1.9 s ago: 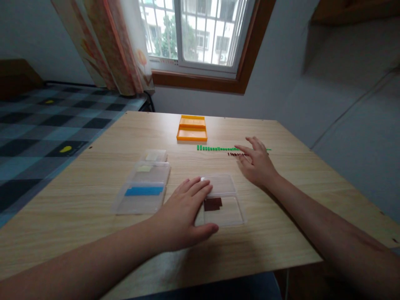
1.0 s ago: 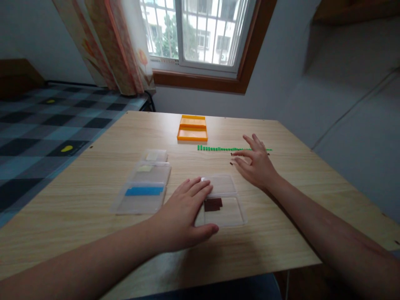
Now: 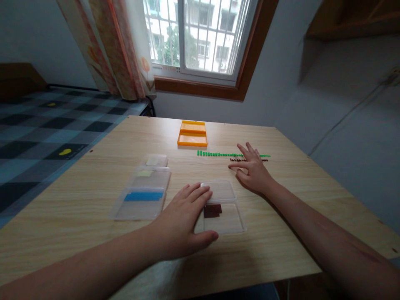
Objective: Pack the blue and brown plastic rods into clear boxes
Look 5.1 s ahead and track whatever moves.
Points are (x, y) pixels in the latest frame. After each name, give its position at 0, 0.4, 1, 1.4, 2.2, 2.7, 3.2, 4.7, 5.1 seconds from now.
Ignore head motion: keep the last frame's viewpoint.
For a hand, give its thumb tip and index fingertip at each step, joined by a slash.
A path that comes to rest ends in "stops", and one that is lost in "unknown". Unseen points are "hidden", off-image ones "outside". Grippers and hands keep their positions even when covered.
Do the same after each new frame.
small brown plastic rod: (229, 168) hidden hidden hidden hidden hidden hidden (230, 213) (229, 215)
short brown plastic rod: (267, 160) (267, 160) (267, 160) (267, 160) (268, 159) (267, 160) (270, 165) (230, 217) (230, 217)
right hand: (239, 171)/(229, 167) (241, 161)/(233, 153) (266, 156)/(260, 153) (278, 157)/(275, 154) (267, 159)/(269, 160) (269, 160)/(269, 161) (273, 166)/(272, 167) (241, 211)/(236, 220) (237, 215)/(236, 228)

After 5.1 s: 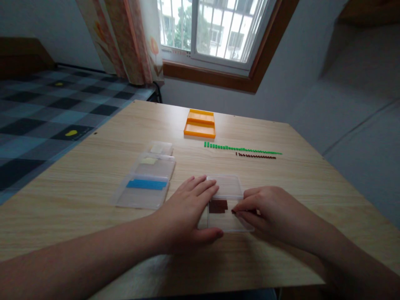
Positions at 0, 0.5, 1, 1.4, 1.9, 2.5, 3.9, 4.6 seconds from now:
right hand: (243, 212)/(240, 225) (239, 213)/(240, 226) (237, 215)/(232, 226) (236, 215)/(234, 227) (234, 210)/(236, 220) (245, 215)/(240, 224) (233, 213)/(233, 221) (234, 209)/(236, 218)

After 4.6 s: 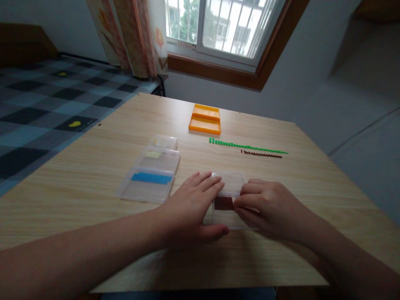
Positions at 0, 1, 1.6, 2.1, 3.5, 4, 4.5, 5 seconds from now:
longer brown plastic rod: (242, 152) (242, 152) (242, 152) (242, 152) (242, 165) (248, 204) (236, 205) (234, 200)
left hand: (224, 233)/(223, 186) (224, 232)/(223, 186) (221, 230)/(222, 186) (218, 226)/(221, 185) (217, 227)/(225, 187) (219, 229)/(225, 190) (216, 226)/(224, 191) (216, 226)/(225, 191)
right hand: (238, 206)/(240, 215) (237, 207)/(243, 219) (246, 185)/(245, 190) (243, 158)/(240, 148) (241, 165)/(239, 166) (249, 200)/(247, 206) (241, 206)/(241, 212) (242, 205)/(239, 212)

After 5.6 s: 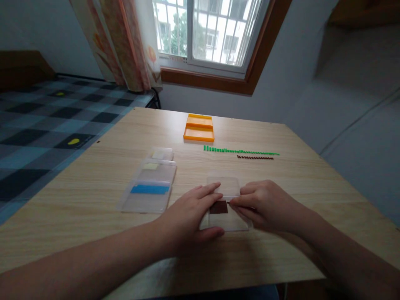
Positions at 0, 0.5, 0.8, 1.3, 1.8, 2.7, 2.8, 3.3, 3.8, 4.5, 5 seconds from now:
small brown plastic rods: (238, 157) (238, 157) (238, 157) (238, 157) (237, 156) (237, 164) (238, 165) (232, 212) (232, 209) (228, 203) (228, 202)
right hand: (236, 206)/(232, 211) (238, 209)/(239, 216) (237, 208)/(239, 217) (246, 185)/(241, 188) (242, 164)/(237, 156) (238, 166)/(238, 166) (241, 165)/(239, 166) (239, 211)/(237, 218) (239, 210)/(239, 216) (235, 209)/(239, 216) (248, 185)/(240, 186)

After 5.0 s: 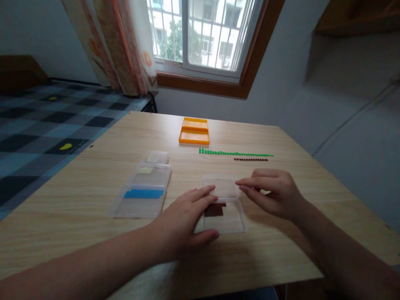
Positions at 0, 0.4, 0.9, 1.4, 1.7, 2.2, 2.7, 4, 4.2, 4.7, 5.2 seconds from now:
small brown plastic rod: (235, 159) (235, 159) (236, 166) (238, 169) (241, 173) (239, 173) (239, 174) (226, 210) (224, 209) stops
right hand: (243, 187)/(235, 188) (244, 161)/(238, 154) (238, 167)/(235, 167) (240, 170)/(237, 172) (242, 174)/(240, 174) (242, 172)/(240, 175) (242, 173)/(241, 177) (232, 213)/(236, 222) (231, 212)/(234, 220) (230, 212)/(235, 219) (246, 174)/(240, 175)

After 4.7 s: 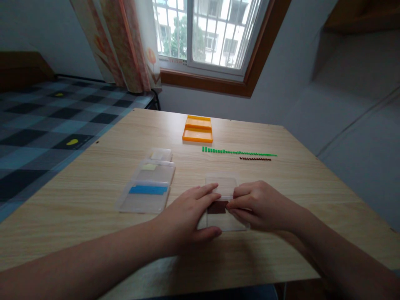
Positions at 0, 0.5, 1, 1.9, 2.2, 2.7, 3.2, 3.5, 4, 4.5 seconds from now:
small brown plastic rod: (241, 158) (241, 158) (240, 158) (243, 168) (235, 213) (232, 215) (231, 214) (231, 214) (228, 207) (228, 206)
right hand: (232, 210)/(237, 217) (249, 172)/(244, 174) (244, 162)/(239, 158) (244, 169)/(242, 171) (241, 209)/(236, 216) (243, 215)/(239, 222) (245, 216)/(241, 224) (243, 216)/(237, 224) (238, 212)/(237, 219) (237, 211)/(237, 218)

